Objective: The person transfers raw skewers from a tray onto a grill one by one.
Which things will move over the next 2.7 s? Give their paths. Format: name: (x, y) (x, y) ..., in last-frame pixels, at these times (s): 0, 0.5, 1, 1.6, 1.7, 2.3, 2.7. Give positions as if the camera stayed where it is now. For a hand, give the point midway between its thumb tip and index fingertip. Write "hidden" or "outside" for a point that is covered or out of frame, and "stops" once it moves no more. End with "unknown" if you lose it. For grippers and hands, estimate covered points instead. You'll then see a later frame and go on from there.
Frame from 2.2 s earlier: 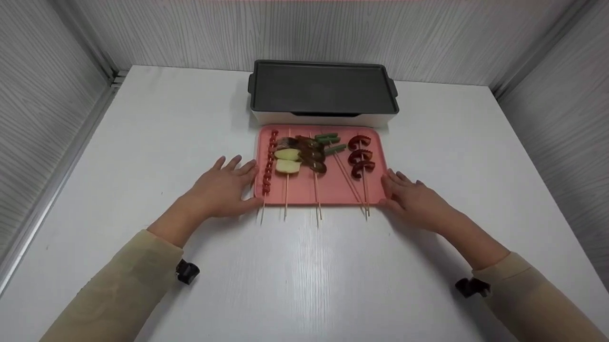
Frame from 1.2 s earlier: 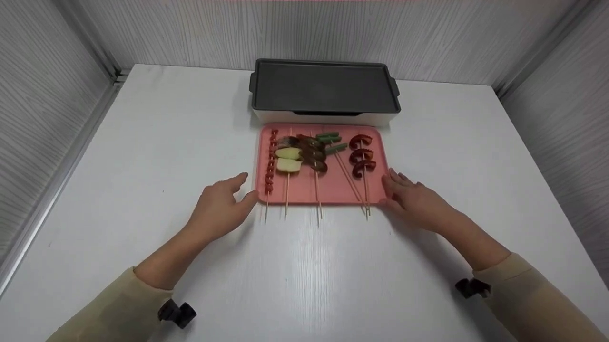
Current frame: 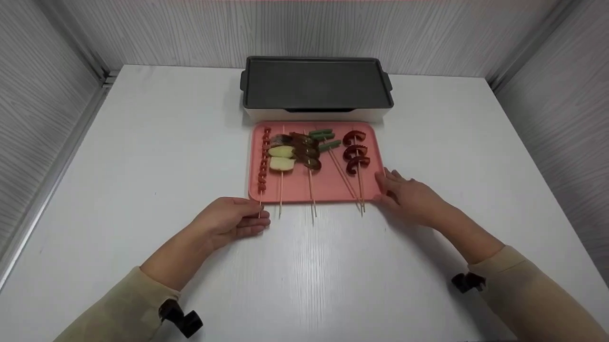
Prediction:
skewer of small red sausages: (264, 162) (263, 161) (256, 153) (254, 115) (253, 106) (253, 69) (255, 71)
left hand: (260, 203) (255, 202) (249, 203) (247, 169) (247, 159) (251, 112) (253, 109)

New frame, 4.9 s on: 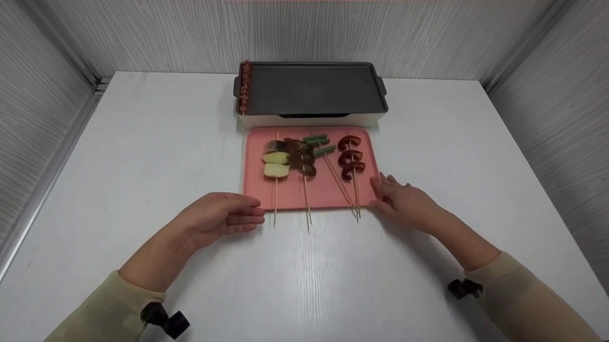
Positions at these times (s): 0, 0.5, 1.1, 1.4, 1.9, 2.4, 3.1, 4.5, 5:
skewer of pale vegetable slices: (276, 163) (276, 163) (276, 163) (276, 164) (276, 164) (275, 161) (266, 158) (271, 89) (269, 82)
left hand: (254, 199) (262, 214) (273, 217) (277, 215) (279, 213) (277, 204) (267, 206) (274, 133) (275, 119)

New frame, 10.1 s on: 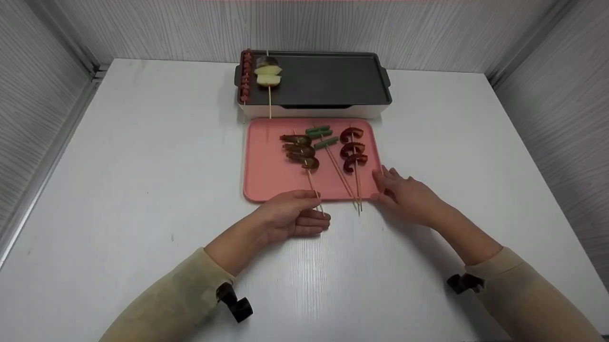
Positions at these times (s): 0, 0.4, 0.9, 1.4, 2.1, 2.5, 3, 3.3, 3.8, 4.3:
skewer of brown meat pieces: (301, 151) (301, 151) (300, 150) (298, 149) (295, 143) (295, 140) (300, 116) (304, 83) (299, 50) (300, 60)
left hand: (314, 193) (314, 193) (310, 194) (303, 192) (297, 192) (296, 192) (299, 170) (305, 138) (306, 97) (307, 96)

